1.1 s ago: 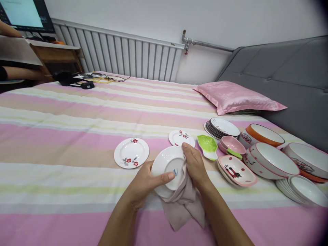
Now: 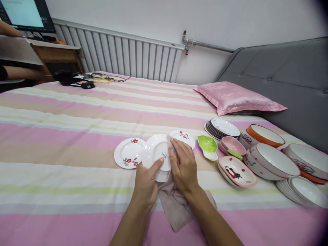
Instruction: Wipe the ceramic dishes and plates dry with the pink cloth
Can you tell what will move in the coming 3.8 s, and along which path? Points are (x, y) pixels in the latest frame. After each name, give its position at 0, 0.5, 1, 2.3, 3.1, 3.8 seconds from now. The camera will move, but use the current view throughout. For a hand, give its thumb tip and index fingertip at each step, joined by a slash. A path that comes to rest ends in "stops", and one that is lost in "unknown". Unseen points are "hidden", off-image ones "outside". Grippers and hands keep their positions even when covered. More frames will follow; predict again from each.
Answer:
small white ceramic plate: (158, 157) (162, 157) (162, 164) (158, 152) (154, 149) (168, 156)
pink cloth: (177, 200) (176, 198) (176, 204) (173, 191) (178, 181) (179, 196)
left hand: (165, 155)/(154, 143) (170, 158)/(163, 147) (176, 171)/(175, 160) (144, 150)/(153, 141) (141, 153)/(154, 148) (159, 153)/(167, 144)
right hand: (174, 153)/(171, 139) (177, 150)/(173, 136) (166, 160)/(156, 148) (160, 164)/(157, 143) (151, 172)/(142, 161) (172, 153)/(172, 135)

